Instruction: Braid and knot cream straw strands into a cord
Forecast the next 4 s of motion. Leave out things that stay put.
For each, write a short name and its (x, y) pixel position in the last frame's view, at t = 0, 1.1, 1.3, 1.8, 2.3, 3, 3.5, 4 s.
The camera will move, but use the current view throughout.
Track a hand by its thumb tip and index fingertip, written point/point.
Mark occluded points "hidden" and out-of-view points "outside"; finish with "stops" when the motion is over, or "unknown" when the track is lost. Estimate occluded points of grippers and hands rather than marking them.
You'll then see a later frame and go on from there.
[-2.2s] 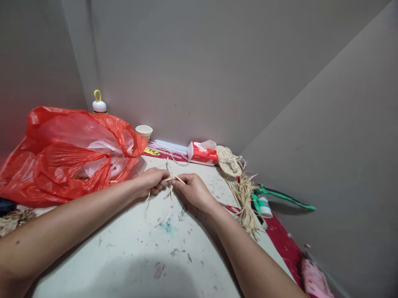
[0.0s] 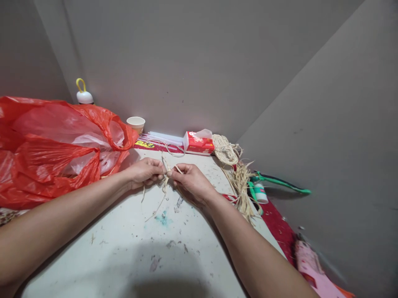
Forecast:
braided cream straw cord: (166, 174) (166, 175) (167, 177) (165, 178) (167, 179) (169, 178) (169, 180) (169, 181)
left hand: (168, 173)/(164, 173) (165, 174)/(164, 174) (166, 175)/(165, 175) (166, 176)/(163, 175) (169, 187)/(169, 178) (167, 177)/(166, 184) (170, 177)/(165, 184) (172, 176)/(165, 183)
right hand: (166, 172)/(174, 179) (165, 178)/(170, 182) (165, 178)/(169, 183) (165, 179)/(168, 187) (166, 179)/(172, 183) (167, 180)/(176, 183) (166, 181)/(175, 185) (171, 180)/(176, 186)

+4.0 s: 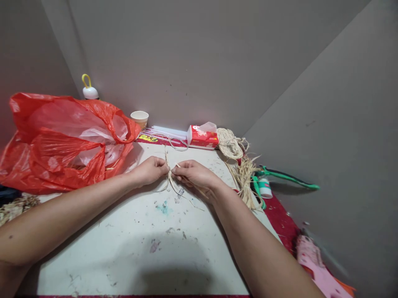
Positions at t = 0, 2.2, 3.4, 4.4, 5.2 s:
braided cream straw cord: (170, 173) (156, 168) (164, 174) stops
left hand: (173, 168)/(166, 175) (165, 172)/(158, 174) (167, 168)/(160, 174) (167, 167)/(165, 175) (167, 169)/(161, 175)
right hand: (171, 172)/(177, 177) (154, 168)/(157, 169) (168, 172)/(173, 168) (162, 175)/(165, 177) (163, 174)/(172, 179)

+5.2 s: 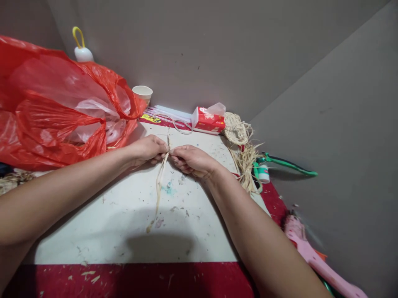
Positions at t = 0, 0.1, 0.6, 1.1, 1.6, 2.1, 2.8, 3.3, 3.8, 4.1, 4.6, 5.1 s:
left hand: (173, 150)/(167, 156) (173, 153)/(169, 158) (170, 156)/(173, 161) (174, 165)/(179, 166) (171, 152)/(173, 155) (169, 154)/(172, 163) (173, 156)/(166, 160) (172, 156)/(169, 162) (174, 155)/(171, 158) (177, 154)/(171, 157) (179, 149)/(171, 154) (174, 159)/(173, 163)
right hand: (169, 154)/(178, 160) (170, 156)/(177, 161) (167, 155)/(170, 161) (168, 156)/(179, 161) (171, 151)/(172, 158) (171, 155)/(174, 163) (172, 157)/(179, 163) (171, 159)/(170, 166) (170, 162)/(170, 170) (165, 168)/(166, 172) (174, 149)/(172, 156) (172, 156)/(179, 166)

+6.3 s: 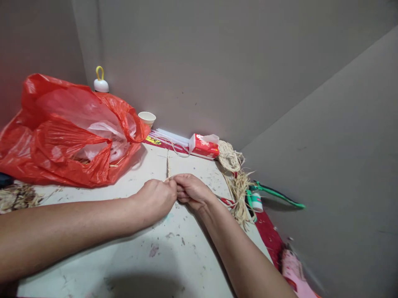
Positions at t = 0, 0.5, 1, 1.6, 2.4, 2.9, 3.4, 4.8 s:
braided cream straw cord: (168, 175) (172, 177) (175, 180) (172, 180) stops
left hand: (164, 194)/(168, 193) (178, 190)/(176, 200) (176, 178)/(175, 185) (173, 181)/(170, 188) (171, 181)/(168, 184) (177, 180)/(172, 184) (175, 179)/(170, 181) (177, 183)/(172, 182)

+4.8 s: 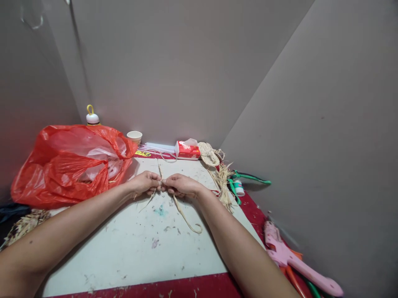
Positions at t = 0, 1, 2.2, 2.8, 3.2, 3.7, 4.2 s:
braided cream straw cord: (162, 182) (161, 185) (170, 198) (165, 186) stops
left hand: (166, 185)/(162, 185) (159, 184)/(158, 189) (171, 187)/(168, 196) (165, 184)/(163, 191) (156, 184)/(153, 188) (166, 183)/(160, 188) (161, 186)/(160, 191)
right hand: (162, 181)/(165, 190) (162, 185)/(162, 190) (166, 186)/(168, 188) stops

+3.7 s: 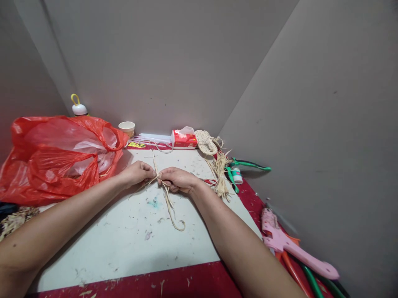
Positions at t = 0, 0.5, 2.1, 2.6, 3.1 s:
braided cream straw cord: (158, 177) (159, 179) (160, 183) (161, 184) (162, 185)
bundle of loose straw strands: (220, 175) (220, 175) (220, 175) (224, 182) (264, 145)
left hand: (158, 175)/(153, 180) (154, 178)/(153, 183) (143, 153)/(149, 141) (221, 175)/(230, 177) (273, 147)/(258, 151)

